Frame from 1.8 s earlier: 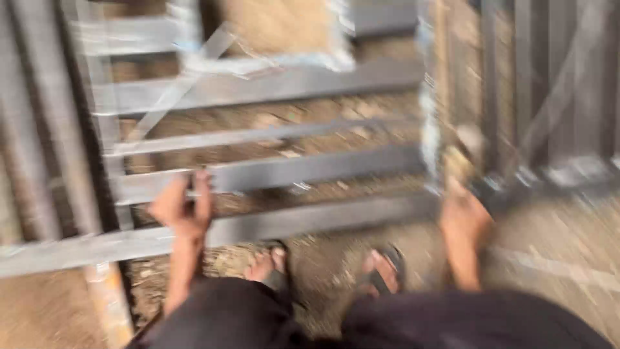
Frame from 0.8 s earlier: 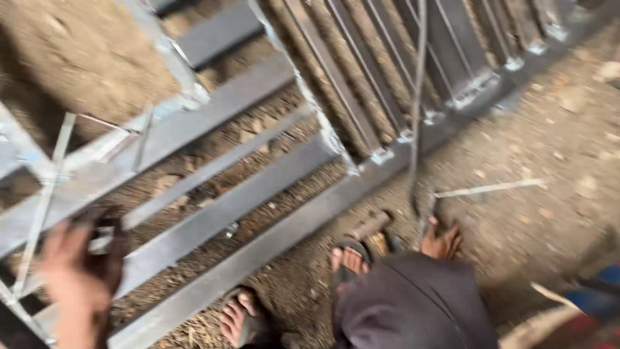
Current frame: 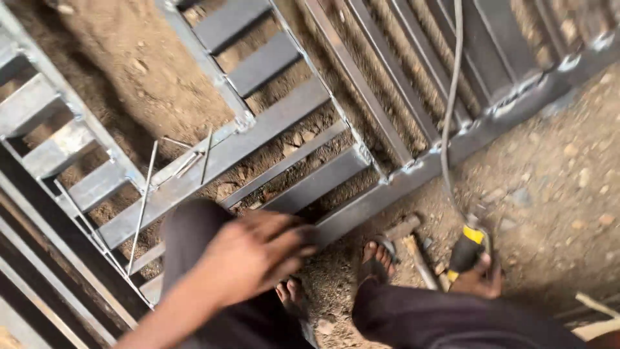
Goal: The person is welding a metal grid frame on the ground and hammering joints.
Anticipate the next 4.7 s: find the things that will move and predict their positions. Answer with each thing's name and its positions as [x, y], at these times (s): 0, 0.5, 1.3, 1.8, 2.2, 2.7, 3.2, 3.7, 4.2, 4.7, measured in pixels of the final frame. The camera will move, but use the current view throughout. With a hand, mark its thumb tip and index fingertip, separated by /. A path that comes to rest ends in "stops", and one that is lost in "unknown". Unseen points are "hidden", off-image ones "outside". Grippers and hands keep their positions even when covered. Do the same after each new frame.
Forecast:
yellow and black electrode holder with welding rod: [468, 246] [593, 328] [536, 278] [469, 262] [473, 267] [457, 251] [456, 256] [451, 254] [449, 252] [445, 250]
left hand: [301, 259]/[306, 232] [416, 277]/[425, 268] [388, 209]/[396, 205] [467, 322]/[475, 278] [467, 323]/[482, 286] [460, 308]/[466, 264] [459, 311]/[466, 265] [455, 308]/[465, 263] stops
right hand: [487, 252]/[493, 253] [617, 282]/outside [516, 297]/[570, 252] [453, 276]/[484, 232] [457, 280]/[484, 235] [442, 264]/[471, 223] [439, 268]/[457, 232] [440, 264]/[459, 229] [436, 267]/[462, 224] [430, 262]/[457, 221]

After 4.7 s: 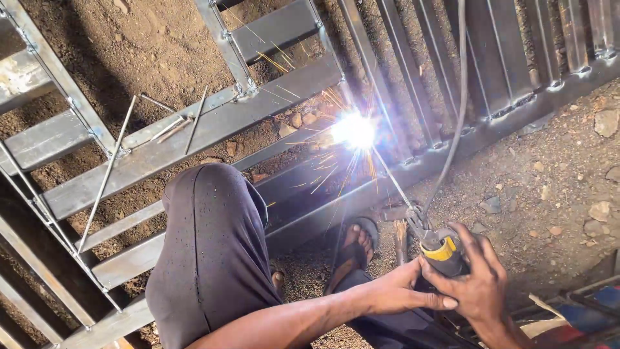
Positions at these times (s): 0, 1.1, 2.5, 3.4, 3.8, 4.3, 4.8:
yellow and black electrode holder with welding rod: [441, 251] [442, 253] [426, 224] stops
left hand: [451, 307]/[461, 269] [451, 308]/[457, 267] [436, 274]/[424, 233] [436, 270]/[431, 229] [434, 276]/[425, 235] [439, 277]/[433, 236] [440, 275]/[434, 234]
right hand: [424, 263]/[456, 223] [428, 264]/[448, 235] [412, 229]/[443, 202] stops

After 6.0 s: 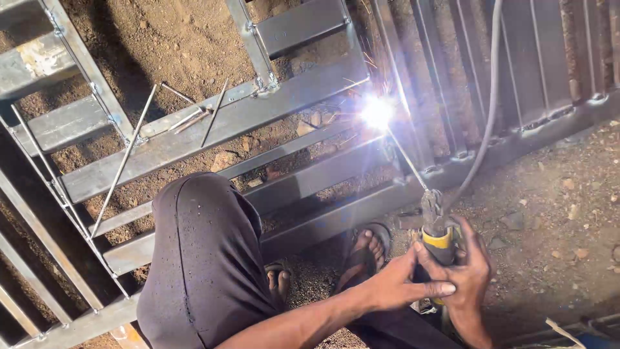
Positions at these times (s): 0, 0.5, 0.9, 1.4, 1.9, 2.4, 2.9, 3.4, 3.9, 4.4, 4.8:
yellow and black electrode holder with welding rod: [437, 237] [437, 236] [435, 237] [434, 236] [435, 234] [436, 234] [431, 231] [431, 228] [433, 229] [429, 228] [429, 224]
left hand: [450, 292]/[449, 248] [444, 291]/[431, 243] [448, 291]/[443, 247] [446, 291]/[437, 247] [443, 286]/[432, 246] [442, 287]/[432, 242] [445, 286]/[440, 244] [441, 283]/[425, 239] [441, 283]/[429, 238] [444, 283]/[434, 238] [439, 278]/[427, 232]
right hand: [422, 244]/[458, 215] [422, 244]/[458, 216] [420, 244]/[452, 215] [418, 243]/[453, 215] [420, 242]/[455, 214] [421, 242]/[455, 214] [415, 239]/[448, 210] [416, 238]/[450, 209] [415, 238]/[451, 210] [413, 237]/[448, 207] [411, 232]/[447, 204]

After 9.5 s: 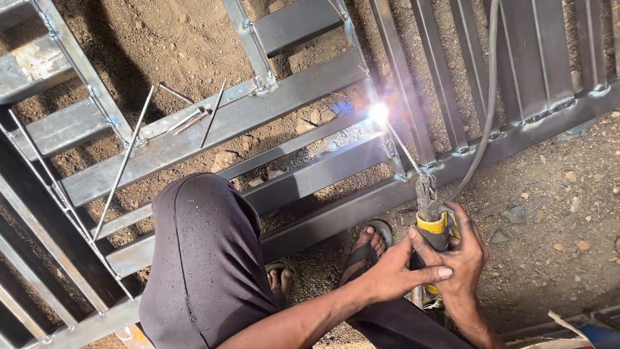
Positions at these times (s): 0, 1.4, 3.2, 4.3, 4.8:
yellow and black electrode holder with welding rod: [431, 222] [434, 220] hidden [406, 156] [405, 152]
left hand: [446, 276]/[437, 234] [447, 276]/[437, 233] [440, 233]/[423, 201] [436, 203]/[427, 176] [438, 201]/[427, 171]

